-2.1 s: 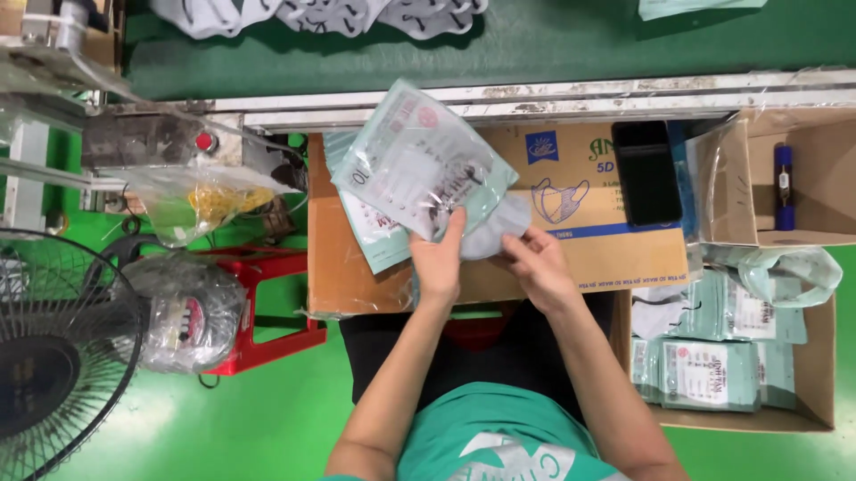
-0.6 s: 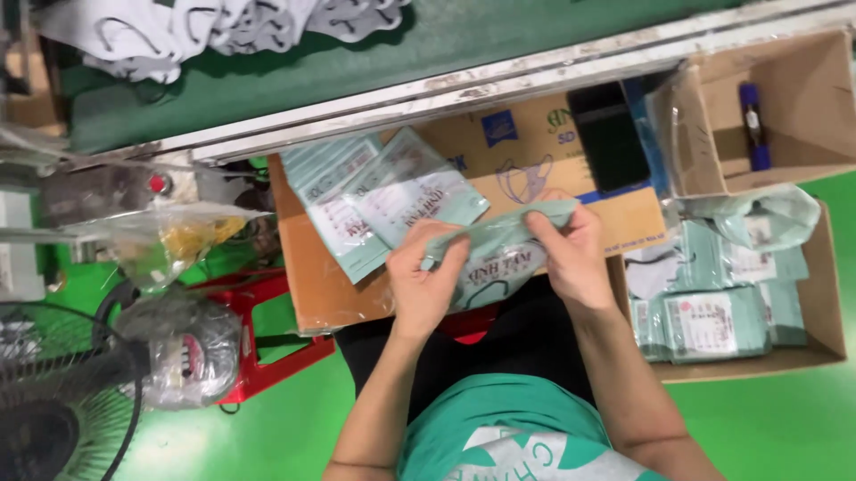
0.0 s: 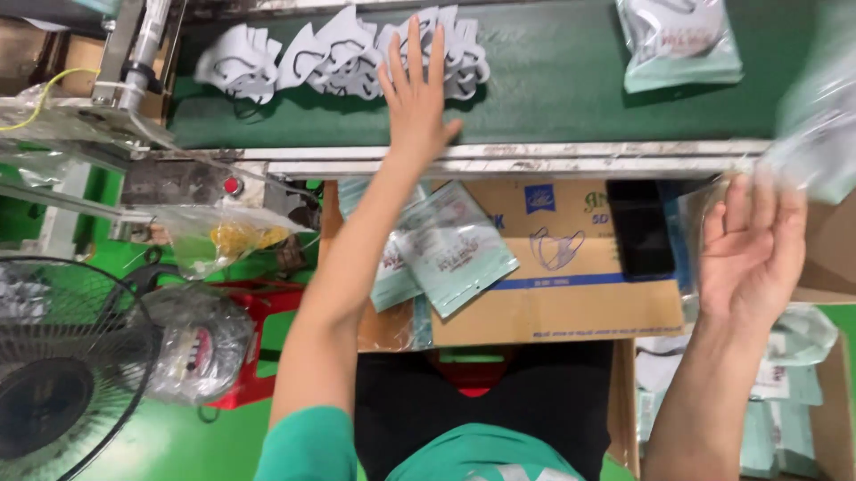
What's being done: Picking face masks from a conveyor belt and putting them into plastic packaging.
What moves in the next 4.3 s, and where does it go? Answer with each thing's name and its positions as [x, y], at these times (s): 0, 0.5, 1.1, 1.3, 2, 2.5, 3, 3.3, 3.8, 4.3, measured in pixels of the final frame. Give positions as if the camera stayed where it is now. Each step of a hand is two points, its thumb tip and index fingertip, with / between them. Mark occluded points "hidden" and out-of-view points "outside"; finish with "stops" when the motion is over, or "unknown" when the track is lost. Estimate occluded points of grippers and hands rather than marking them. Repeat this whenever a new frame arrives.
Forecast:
mint-green plastic mask pouch: [452, 247] [452, 247] [452, 247] [452, 247] [435, 230] [472, 237] [444, 226] [492, 244] [508, 310] [525, 329]
stack of grey face masks: [439, 56] [620, 268] [560, 281] [558, 284] [494, 284] [514, 289] [499, 283] [485, 249] [505, 315] [520, 343]
left hand: [463, 121]/[438, 36] [577, 267]/[611, 244] [555, 313]/[536, 235] [552, 315]/[535, 238] [469, 280]/[472, 268] [497, 296]/[497, 289] [478, 275]/[474, 262] [521, 321]/[526, 323] [494, 299]/[495, 287] [479, 299]/[478, 297]
right hand: [762, 218]/[754, 198] [595, 279]/[614, 226] [543, 311]/[606, 239] [537, 316]/[600, 243] [525, 271]/[524, 260] [526, 277]/[538, 268] [526, 287]/[526, 269] [530, 288]/[524, 282] [529, 312]/[532, 294] [577, 285]/[574, 286]

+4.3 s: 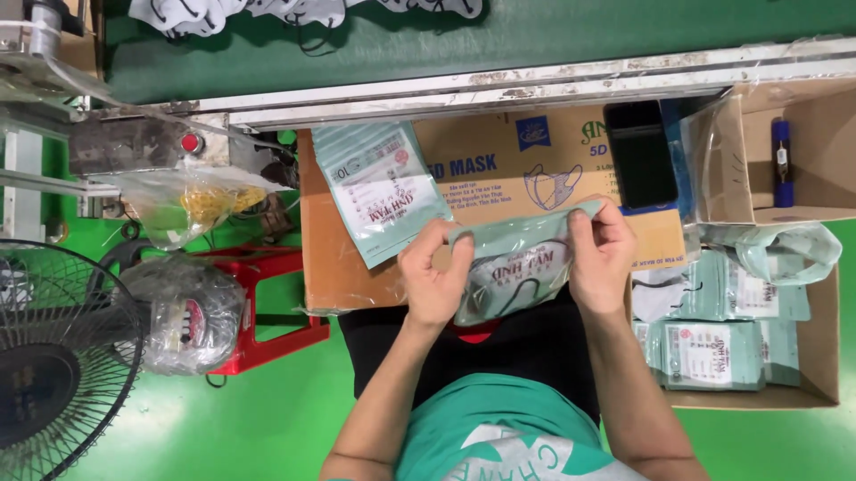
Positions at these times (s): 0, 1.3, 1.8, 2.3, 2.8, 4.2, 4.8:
mint-green plastic mask pouch: [388, 196] [388, 196] [388, 196] [388, 196] [388, 196] [423, 156] [492, 207]
stack of grey face masks: [428, 7] [579, 114] [524, 214] [521, 237] [528, 203] [493, 213] [484, 208]
left hand: [468, 238]/[467, 236] [545, 140]/[577, 110] [526, 254]/[486, 171] [531, 261]/[497, 176] [454, 227]/[445, 215] [456, 202]/[443, 185] [506, 248]/[508, 214]
right hand: [570, 215]/[568, 216] [610, 161]/[650, 109] [531, 245]/[564, 166] [515, 256]/[570, 174] [553, 198]/[549, 186] [505, 215]/[501, 192] [529, 233]/[534, 211]

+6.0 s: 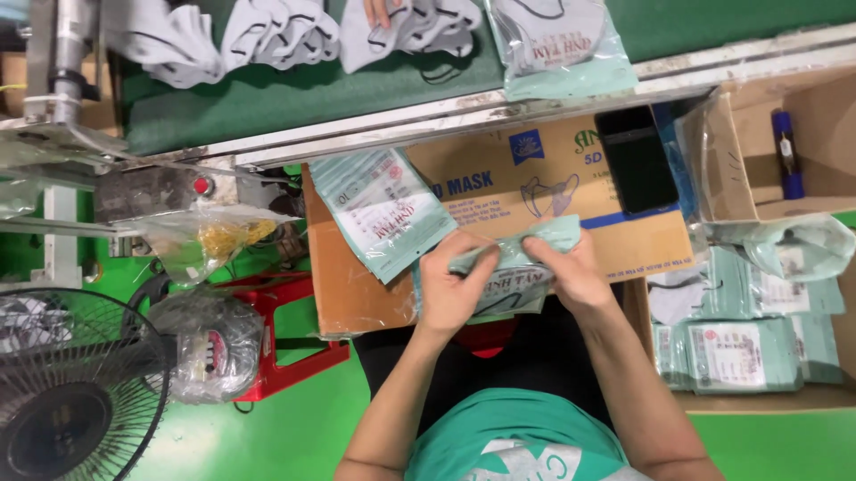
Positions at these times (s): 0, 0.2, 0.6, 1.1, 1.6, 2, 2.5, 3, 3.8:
mint-green plastic mask pouch: [500, 271] [498, 240] hidden hidden hidden hidden hidden hidden hidden
mint-green plastic mask pouch: [388, 214] [388, 214] [388, 214] [388, 214] [388, 214] [388, 214] [369, 217] [363, 231] [369, 235]
stack of grey face masks: [498, 283] [493, 254] hidden hidden hidden hidden hidden hidden hidden
stack of grey face masks: [281, 33] [281, 33] [271, 8] [528, 248] [527, 240] [519, 227] [545, 218] [507, 240] [485, 241]
left hand: [495, 251]/[492, 251] [459, 191]/[462, 183] [311, 36]/[300, 3] [510, 264]/[507, 215] [530, 273]/[499, 198] [474, 257]/[461, 226] [420, 259]/[421, 236] [424, 261]/[426, 250] [453, 249]/[446, 239]
right hand: [532, 245]/[531, 238] [532, 248]/[529, 235] [670, 150]/[649, 149] [536, 260]/[527, 199] [517, 273]/[560, 190] [543, 227]/[539, 207] [553, 202]/[514, 207] [523, 219]/[501, 227] [486, 236]/[495, 221]

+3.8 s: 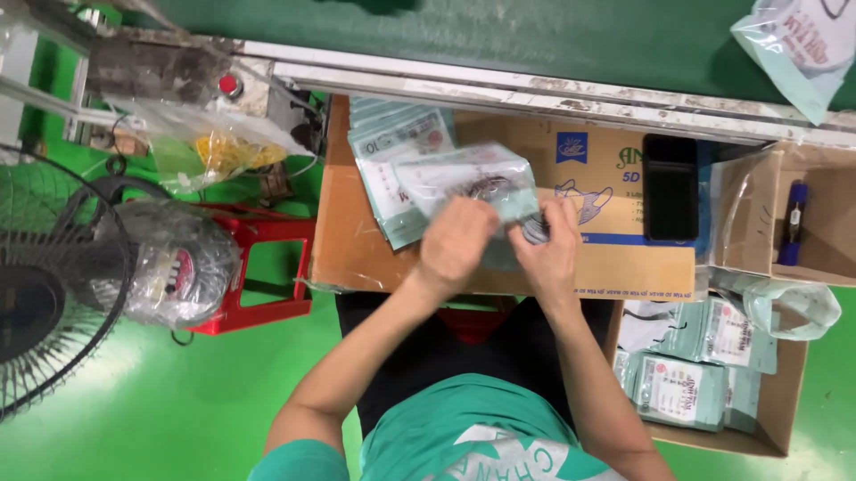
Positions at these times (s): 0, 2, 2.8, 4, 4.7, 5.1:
mint-green plastic mask pouch: [468, 184] [511, 257] hidden hidden hidden hidden
mint-green plastic mask pouch: [395, 194] [395, 194] [395, 194] [395, 194] [402, 165] [428, 179]
stack of grey face masks: [524, 227] [503, 268] hidden hidden hidden hidden
stack of grey face masks: hidden outside outside [569, 226] [500, 206] [480, 238]
left hand: [493, 227]/[493, 214] [431, 205]/[423, 190] [437, 83]/[414, 10] [541, 257]/[528, 173] [426, 213]/[430, 200] [458, 206]/[460, 194]
right hand: [515, 223]/[528, 211] [557, 226]/[553, 217] [834, 187]/[831, 166] [539, 253]/[590, 193] [526, 205]/[520, 195] [491, 227]/[497, 219]

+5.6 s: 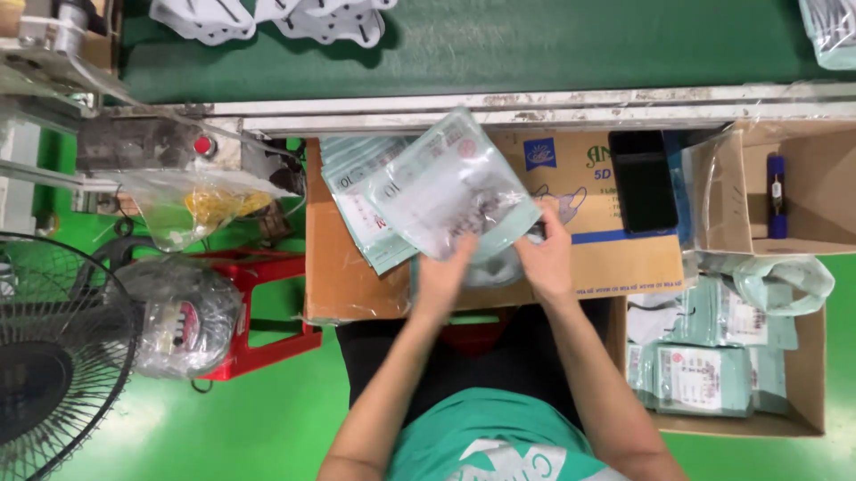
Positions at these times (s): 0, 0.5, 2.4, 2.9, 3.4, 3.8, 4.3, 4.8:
mint-green plastic mask pouch: [452, 190] [478, 185] [499, 273] [462, 269] [487, 283] hidden hidden hidden
stack of grey face masks: [492, 247] [483, 183] [509, 293] [471, 288] [484, 299] hidden hidden hidden
stack of grey face masks: [328, 17] [328, 17] [328, 17] [328, 17] [328, 17] [328, 17] outside outside
left hand: [470, 244]/[451, 218] [507, 250]/[505, 232] unknown
right hand: [511, 228]/[522, 210] [522, 233]/[512, 224] [500, 264]/[497, 254] [498, 265]/[495, 257] [506, 271]/[499, 255] [789, 164]/[773, 132] [601, 217]/[590, 203] [553, 216]/[547, 204]

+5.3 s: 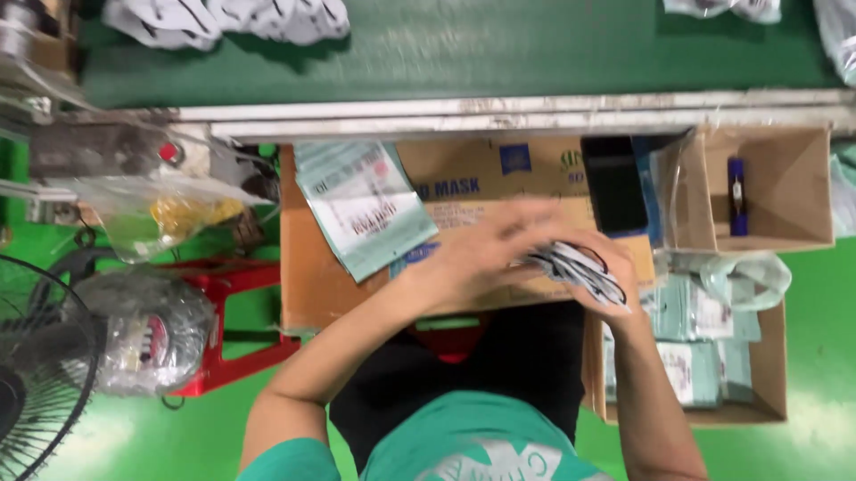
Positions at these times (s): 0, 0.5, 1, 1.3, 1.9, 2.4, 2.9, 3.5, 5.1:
mint-green plastic mask pouch: [370, 214] [370, 214] [370, 214] [370, 214] [370, 214] [355, 194] [345, 186] [418, 194] [509, 270]
stack of grey face masks: [578, 267] [517, 229] [521, 229] [521, 236] [515, 224] [413, 242] [396, 240] [455, 250] [614, 342]
left hand: [534, 276]/[558, 225] [508, 252]/[489, 186] [509, 259]/[471, 174] [510, 268]/[494, 190] [430, 251]/[421, 231] [389, 234]/[388, 229] [390, 223]/[386, 214] [434, 241]/[431, 230] unknown
right hand: [561, 272]/[560, 233] [518, 253]/[561, 173] [526, 249]/[567, 182] [506, 275]/[558, 188] [538, 229]/[541, 210] [452, 224]/[448, 206] [435, 214]/[427, 202] [461, 232]/[474, 217] [513, 290]/[518, 277]

